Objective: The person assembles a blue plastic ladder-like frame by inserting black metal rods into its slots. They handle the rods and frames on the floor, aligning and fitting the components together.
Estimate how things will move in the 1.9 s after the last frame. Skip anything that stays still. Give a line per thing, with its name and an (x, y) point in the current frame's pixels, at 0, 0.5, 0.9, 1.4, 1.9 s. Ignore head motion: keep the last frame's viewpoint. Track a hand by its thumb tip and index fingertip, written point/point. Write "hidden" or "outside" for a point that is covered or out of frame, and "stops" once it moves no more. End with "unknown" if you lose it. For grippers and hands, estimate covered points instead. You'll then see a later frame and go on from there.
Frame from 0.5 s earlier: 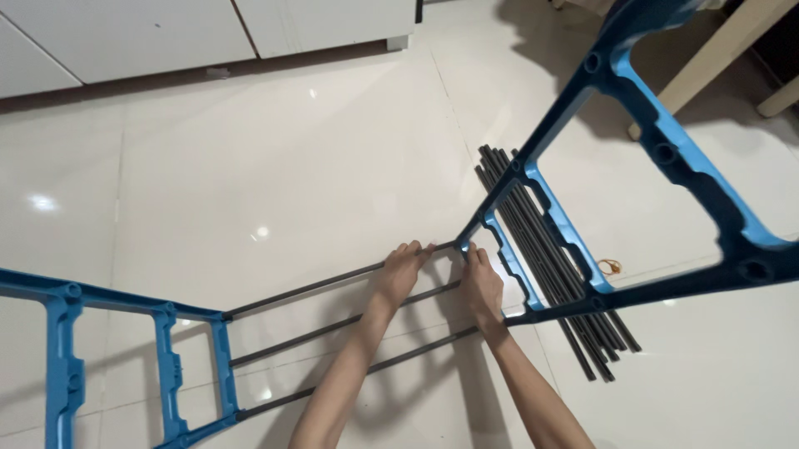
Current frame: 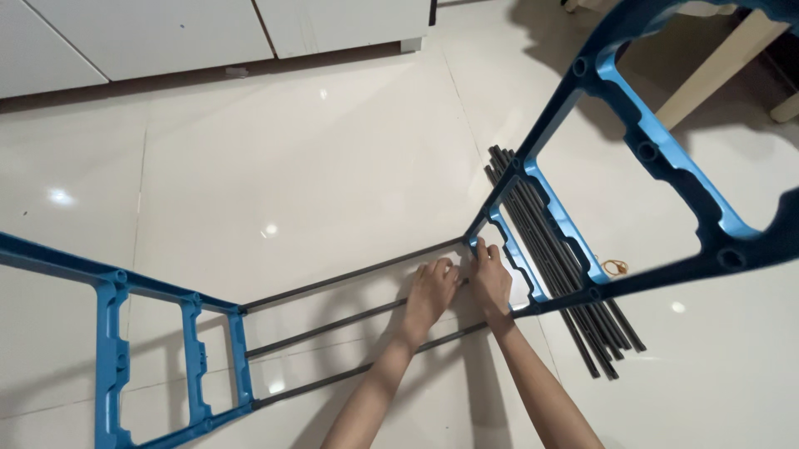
blue plastic ladder-like frame: (647, 151) (650, 150) (655, 147) (690, 142) (723, 137)
left hand: (456, 282)/(454, 274) (453, 287)/(462, 277) (455, 284)/(479, 270) (457, 284)/(477, 274) (457, 293)/(482, 279)
right hand: (474, 258)/(481, 238) (492, 287)/(501, 262) (494, 287)/(500, 268) (497, 288)/(497, 283) (500, 288)/(498, 282)

